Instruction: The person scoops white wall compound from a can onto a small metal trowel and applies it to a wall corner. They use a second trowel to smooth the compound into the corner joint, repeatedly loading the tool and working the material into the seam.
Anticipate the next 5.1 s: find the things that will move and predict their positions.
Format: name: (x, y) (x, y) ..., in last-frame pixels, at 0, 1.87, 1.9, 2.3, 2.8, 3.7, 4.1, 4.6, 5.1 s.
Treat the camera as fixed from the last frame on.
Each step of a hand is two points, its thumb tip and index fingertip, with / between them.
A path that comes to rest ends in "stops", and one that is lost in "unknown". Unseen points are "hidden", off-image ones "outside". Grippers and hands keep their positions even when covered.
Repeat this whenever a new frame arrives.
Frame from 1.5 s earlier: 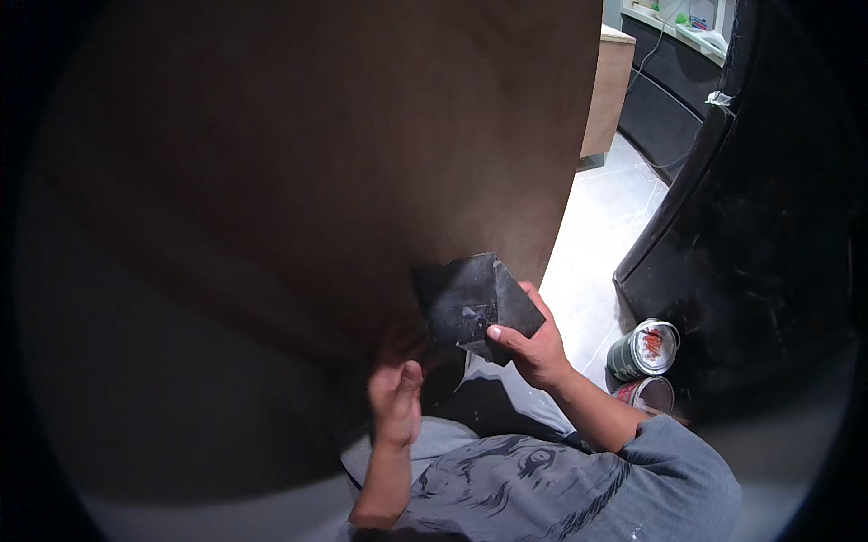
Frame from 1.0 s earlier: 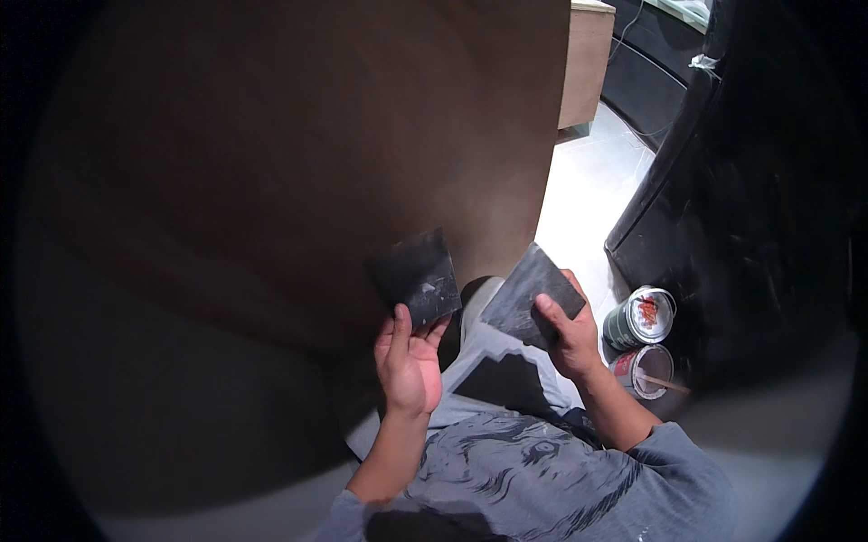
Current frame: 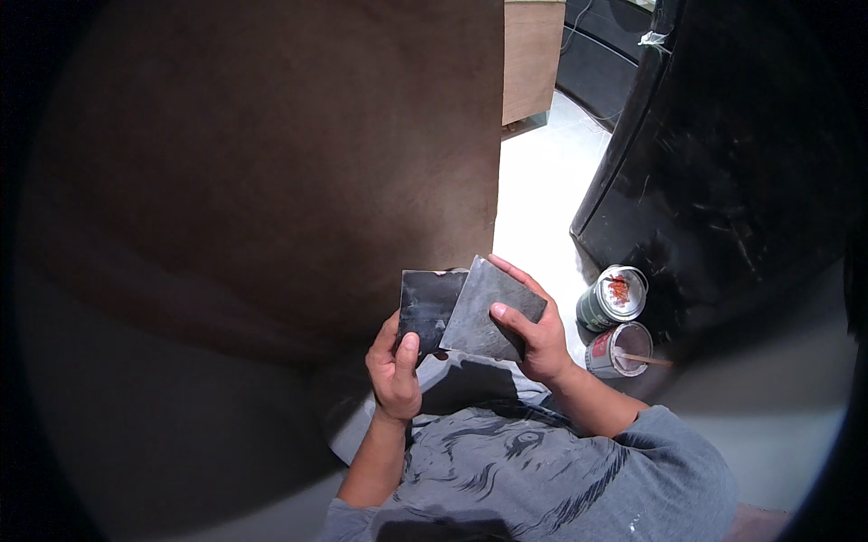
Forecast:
square metal scraper blade: (492, 310) (524, 264) (517, 269) (500, 269) (507, 275) (484, 295) (491, 273) (485, 267) (479, 295)
left hand: (410, 338)/(418, 308) (425, 321)/(437, 309) (425, 319)/(434, 306) (424, 319)/(437, 305) (397, 307)/(416, 298) (426, 314)/(430, 300) (406, 303)/(415, 289) (421, 308)/(428, 291) (425, 306)/(431, 290)
right hand: (498, 308)/(493, 263) (532, 270)/(543, 226) (527, 275)/(541, 230) (509, 278)/(526, 236) (515, 277)/(528, 235) (478, 316)/(468, 272) (503, 278)/(496, 240) (483, 302)/(503, 239) (471, 320)/(461, 262)

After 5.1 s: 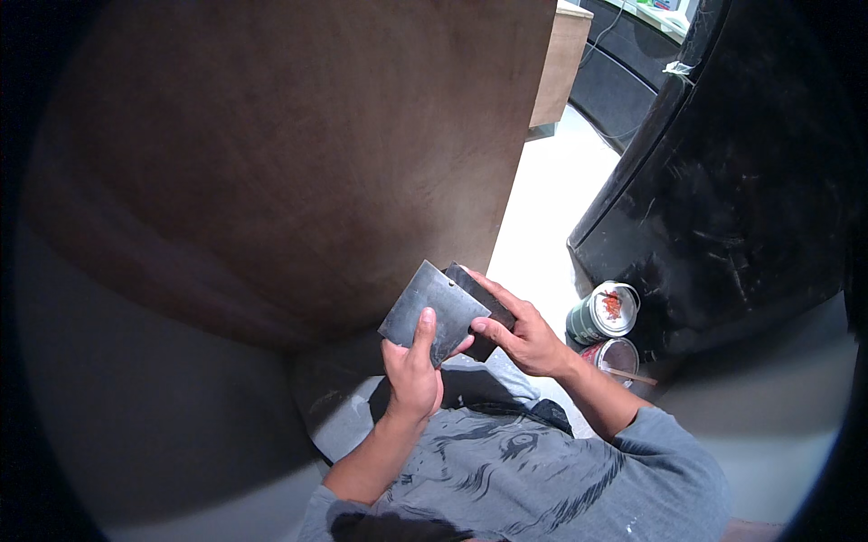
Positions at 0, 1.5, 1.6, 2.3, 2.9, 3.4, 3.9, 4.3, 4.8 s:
square metal scraper blade: (433, 313) (439, 319) (435, 317) (394, 338) (454, 362) (394, 315) (419, 326) (439, 335) (437, 324)
square metal scraper blade: (483, 306) (512, 282) (504, 297) (515, 277) (505, 353) (508, 319) (483, 309) (504, 284) (490, 319)
left hand: (428, 312)/(435, 296) (430, 316)/(439, 301) (421, 312)/(430, 298) (376, 332)/(396, 322) (435, 342)/(463, 345) (383, 314)/(388, 299) (421, 326)/(424, 309) (440, 341)/(436, 314) (428, 341)/(433, 296)
right hand: (472, 330)/(468, 272) (501, 305)/(505, 290) (495, 318)/(497, 303) (514, 294)/(514, 270) (509, 337)/(475, 328) (495, 327)/(481, 306) (498, 330)/(467, 317) (507, 299)/(492, 277) (492, 323)/(476, 295)

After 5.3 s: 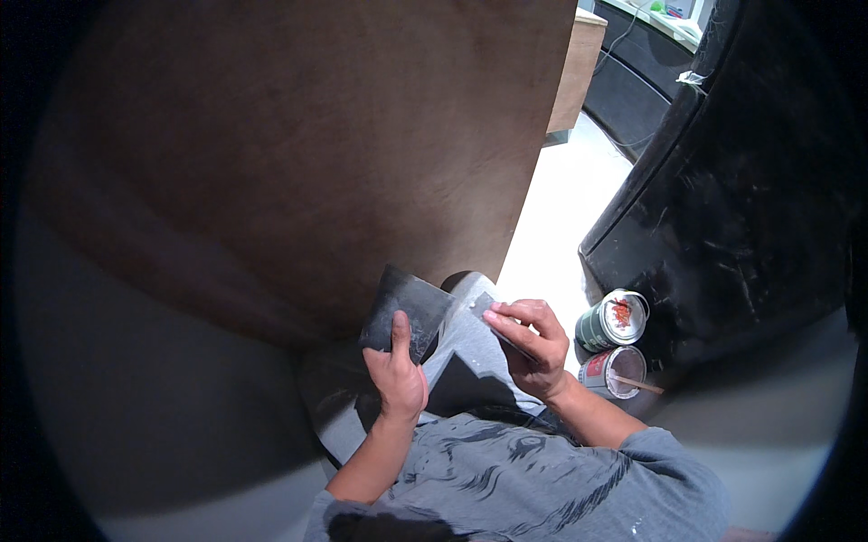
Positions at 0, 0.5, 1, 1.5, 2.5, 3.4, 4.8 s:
square metal scraper blade: (407, 314) (448, 339) (424, 308) (455, 337) (474, 351) (448, 337) (428, 326)
square metal scraper blade: (496, 321) (497, 309) (436, 360) (508, 282) (506, 325) (502, 289) (528, 282)
left hand: (394, 313)/(410, 309) (442, 341)/(447, 331) (428, 336)/(438, 331) (435, 330)/(452, 345) (454, 333)/(470, 346) (428, 324)/(443, 332) (409, 319)/(421, 315)
right hand: (497, 332)/(489, 317) (494, 312)/(483, 284) (449, 379)/(435, 374) (520, 256)/(502, 261) (499, 286)/(490, 302) (517, 293)/(522, 261) (530, 307)/(520, 294)

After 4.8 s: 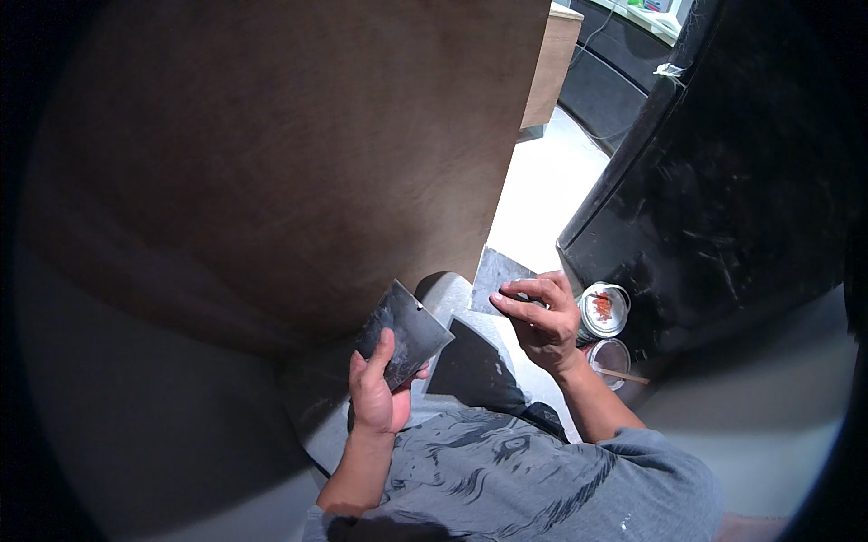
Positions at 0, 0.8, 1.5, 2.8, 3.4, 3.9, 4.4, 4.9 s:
square metal scraper blade: (404, 335) (415, 333) (481, 358) (480, 327) (479, 326) (537, 312) (556, 310) (582, 327)
square metal scraper blade: (503, 285) (482, 315) (511, 294) (606, 408) (604, 406) (621, 400) (600, 385) (601, 384)
wooden stir stick: (623, 375) (623, 375) (623, 375) (623, 375) (623, 375) (618, 364) (610, 358) (613, 359)
left hand: (384, 328)/(396, 324) (421, 339)/(411, 316) (481, 363)/(471, 340) (479, 317)/(477, 319) (478, 318)/(476, 319) (542, 307)/(534, 310) (559, 302)/(557, 307) (590, 323)/(591, 322)
right hand: (506, 309)/(495, 298) (495, 343)/(465, 324) (520, 319)/(500, 292) (615, 398)/(615, 399) (614, 395)/(614, 394) (627, 365)/(629, 366) (621, 354)/(617, 360) (624, 355)/(617, 362)

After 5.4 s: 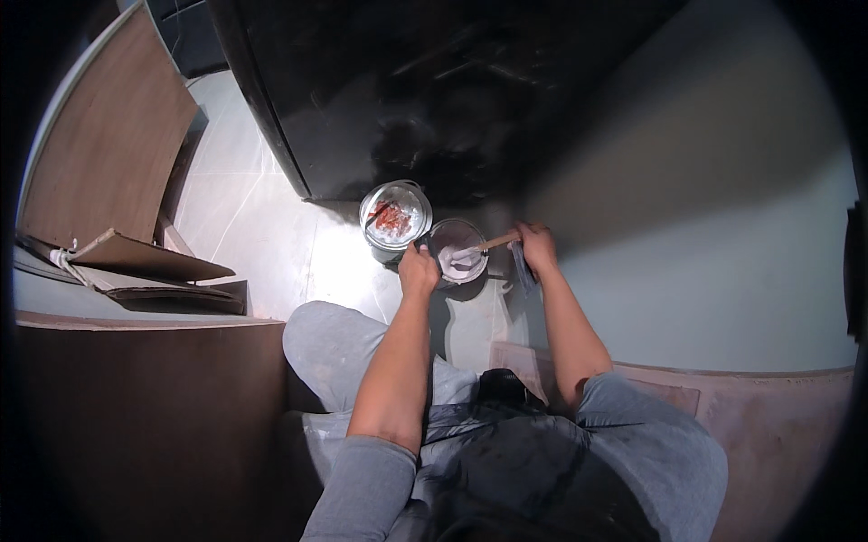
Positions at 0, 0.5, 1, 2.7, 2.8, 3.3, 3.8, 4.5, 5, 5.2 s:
square metal scraper blade: (422, 249) (448, 262) (437, 251) (362, 308) (337, 326) (317, 389) (302, 430) (298, 437) stops
square metal scraper blade: (522, 266) (558, 258) (551, 265) (419, 266) (394, 292) (449, 208) (407, 207) (394, 212) stops
wooden stir stick: (496, 243) (510, 238) (502, 235) (468, 245) stops
left hand: (423, 249)/(416, 245) (427, 244)/(437, 253) (416, 245)/(435, 246) (319, 297)/(347, 289) (294, 321)/(321, 311) (285, 397)/(299, 379) (277, 447)/(281, 430) (276, 454)/(279, 436) unknown
right hand: (521, 225)/(515, 232) (556, 215)/(540, 224) (543, 222)/(528, 229) (425, 258)/(411, 236) (398, 277)/(372, 261) (448, 205)/(436, 197) (411, 206)/(409, 196) (395, 209)/(396, 205) stops

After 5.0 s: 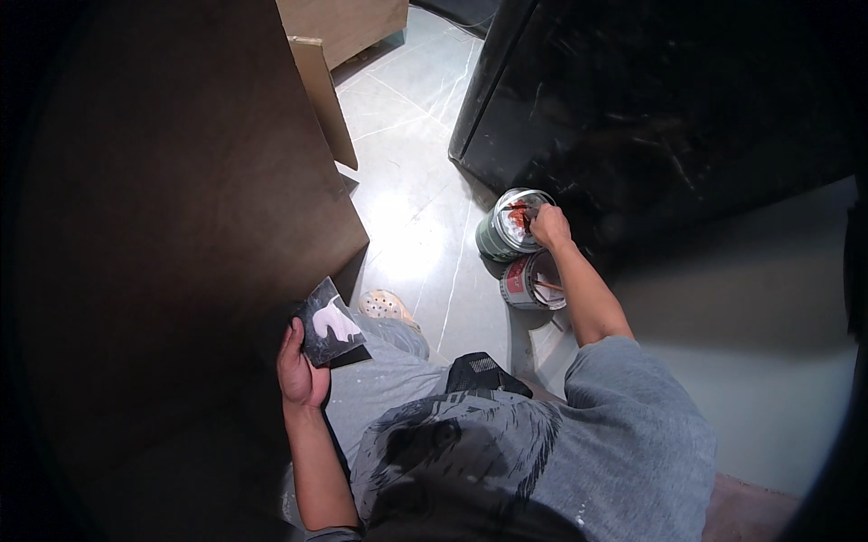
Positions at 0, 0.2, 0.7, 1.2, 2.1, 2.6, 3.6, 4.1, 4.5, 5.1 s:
square metal scraper blade: (328, 323) (328, 323) (327, 322) (339, 313) (252, 320) (250, 333) (263, 354) (263, 339) (274, 385) (296, 411)
square metal scraper blade: (533, 218) (533, 217) (529, 219) (418, 262) (359, 305) (352, 317) (311, 340) (330, 373) (301, 282) (343, 280)
right hand: (535, 219)/(539, 216) (533, 216)/(536, 218) (536, 221)/(533, 213) (450, 268)/(405, 256) (374, 294)/(354, 244) (364, 304)/(349, 255) (347, 346)/(307, 388) (311, 342)/(274, 348) (303, 269)/(288, 256) (345, 290)/(320, 266)

